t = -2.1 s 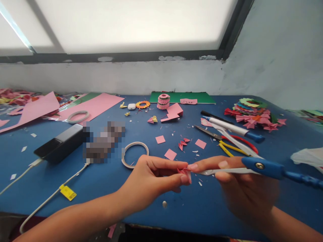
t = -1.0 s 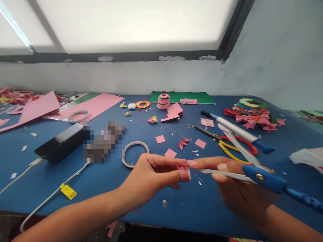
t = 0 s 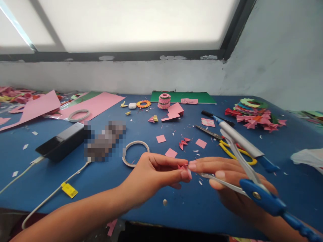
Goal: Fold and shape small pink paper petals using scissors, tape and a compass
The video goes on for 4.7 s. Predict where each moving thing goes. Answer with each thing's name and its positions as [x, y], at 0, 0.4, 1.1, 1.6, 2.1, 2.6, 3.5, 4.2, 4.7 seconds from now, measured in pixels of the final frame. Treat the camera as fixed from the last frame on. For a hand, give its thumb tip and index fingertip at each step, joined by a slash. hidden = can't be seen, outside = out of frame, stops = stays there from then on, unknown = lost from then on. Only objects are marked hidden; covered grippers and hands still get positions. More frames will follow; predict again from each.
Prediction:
blue and silver compass with pen: [247, 171] [254, 143] [249, 154] [260, 153] [250, 154] [242, 147] [253, 147] [246, 158] [251, 170]
right hand: [209, 182]/[208, 183] [216, 162]/[224, 160] [209, 172]/[211, 176] [213, 174]/[219, 170] [209, 171]/[207, 177] [211, 166]/[210, 166] [215, 165]/[216, 165] [209, 172]/[213, 172] [212, 179]/[212, 180]

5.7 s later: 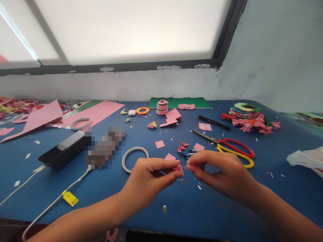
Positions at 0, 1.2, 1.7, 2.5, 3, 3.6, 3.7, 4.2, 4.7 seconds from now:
pink folded paper flower piece: [178, 171] [180, 171] [158, 140] [163, 150] [165, 152] [168, 159] [169, 161] [171, 163] [174, 165]
small pink folded paper petal: [180, 149] [180, 149] [180, 149] [177, 149] [176, 149] [178, 165] [175, 170] [174, 171] [175, 168]
left hand: [184, 175]/[185, 167] [187, 174]/[186, 167] [162, 142]/[162, 138] [166, 152]/[169, 145] [167, 153]/[170, 147] [171, 159]/[173, 155] [172, 161]/[174, 158] [174, 165]/[174, 160] [177, 172]/[179, 165]
right hand: [188, 166]/[188, 167] [195, 172]/[193, 179] [202, 145]/[203, 149] [171, 149]/[172, 147] [178, 151]/[174, 154] [180, 161]/[179, 160] [178, 166]/[178, 165] [179, 169]/[179, 169] [178, 168]/[178, 168]

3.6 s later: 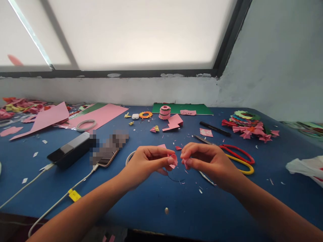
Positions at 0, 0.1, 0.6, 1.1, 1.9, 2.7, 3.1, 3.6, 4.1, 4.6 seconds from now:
pink folded paper flower piece: [173, 160] [174, 162] [176, 164] [179, 165] [177, 165] [175, 161] [175, 168] [177, 172] stops
left hand: [175, 160]/[177, 157] [176, 161]/[178, 159] [179, 166]/[179, 161] [182, 172]/[184, 165] [176, 168]/[182, 165] [177, 161]/[176, 158] [175, 168]/[181, 169] [179, 173]/[181, 173] stops
right hand: [184, 162]/[183, 161] [183, 166]/[182, 165] [183, 169]/[183, 169] [182, 169]/[183, 168] [177, 164]/[182, 161] [184, 162]/[184, 160] [180, 169]/[178, 168] [180, 174]/[178, 175] [184, 175]/[178, 175] [182, 174]/[178, 176]

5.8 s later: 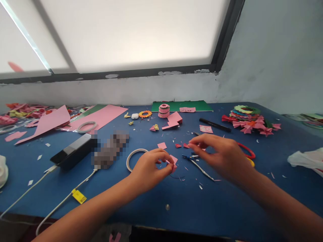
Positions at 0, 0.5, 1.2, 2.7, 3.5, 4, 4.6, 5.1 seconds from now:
red and yellow handled scissors: [243, 151] [222, 145] [228, 135] [203, 132] [203, 151] [203, 152] [203, 153] [205, 154]
thin white tape roll: [137, 160] [141, 161] [163, 158] [181, 161] [165, 147] [167, 151] [168, 152] [164, 147]
left hand: [174, 165]/[176, 169] [144, 172]/[149, 145] [163, 149]/[169, 143] [174, 167]/[174, 142] [173, 165]/[168, 141] [176, 169]/[172, 145] [177, 170]/[172, 147] [170, 161]/[167, 141]
right hand: [191, 147]/[189, 146] [225, 152]/[231, 152] [218, 141]/[222, 142] [182, 143]/[189, 143] [200, 156]/[213, 147] [199, 159]/[214, 148] [205, 152]/[215, 148] [208, 149]/[216, 149]

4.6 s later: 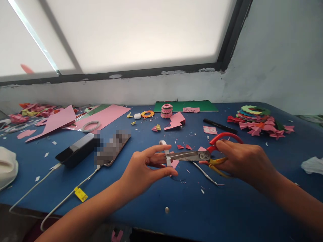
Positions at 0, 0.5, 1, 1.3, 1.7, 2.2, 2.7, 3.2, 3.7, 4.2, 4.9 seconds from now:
red and yellow handled scissors: [205, 156] [207, 157] [203, 154] [202, 158] [207, 146] [211, 142] [216, 144] stops
thin white tape roll: [166, 155] [162, 150] [144, 159] [130, 166] stops
pink folded paper flower piece: [172, 172] [172, 172] [172, 172] [172, 172] [172, 172] [172, 172] [172, 172] [172, 172] [175, 165] [179, 166] [182, 168]
tiny white piece of tape: hidden [169, 162] [168, 152] [167, 158] [160, 144] [165, 148] [177, 159] hidden hidden hidden [185, 161]
left hand: [176, 173]/[172, 149] [169, 164]/[167, 143] [160, 152]/[161, 150] [165, 159]/[169, 161] [162, 146]/[161, 147] [166, 151]/[165, 149] [177, 164]/[180, 162] [172, 167]/[173, 159] [175, 168]/[173, 169] [181, 172]/[183, 164] [183, 173]/[184, 164]
right hand: [207, 155]/[219, 151] [211, 152]/[220, 152] [207, 154]/[214, 147] [204, 157]/[212, 151] [209, 148]/[217, 143] [214, 144]/[217, 143] [181, 163]/[177, 161] [182, 160]/[180, 161] [175, 170]/[176, 168] [180, 170]/[178, 163] [187, 161]/[182, 161]

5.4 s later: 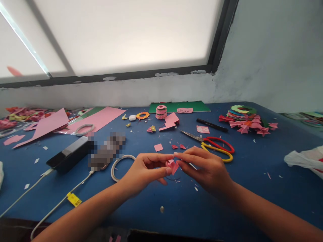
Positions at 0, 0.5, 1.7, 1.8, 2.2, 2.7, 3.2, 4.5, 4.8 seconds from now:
pink folded paper flower piece: [172, 166] [174, 169] [175, 172] [175, 173] [174, 170] [175, 171] [178, 171] [169, 175] [167, 173]
left hand: [174, 171]/[177, 157] [176, 174]/[179, 167] [175, 172]/[178, 171] [175, 172]/[177, 170] [172, 167]/[174, 166] [175, 170]/[177, 169] [177, 173]/[180, 169] [166, 173]/[172, 176] [165, 173]/[174, 174]
right hand: [181, 163]/[172, 156] [180, 163]/[177, 163] [176, 171]/[178, 169] [177, 172]/[178, 170] [179, 171]/[176, 173] [180, 170]/[178, 173] [180, 169]/[181, 168] [204, 145]/[206, 143] [210, 149]/[215, 146]

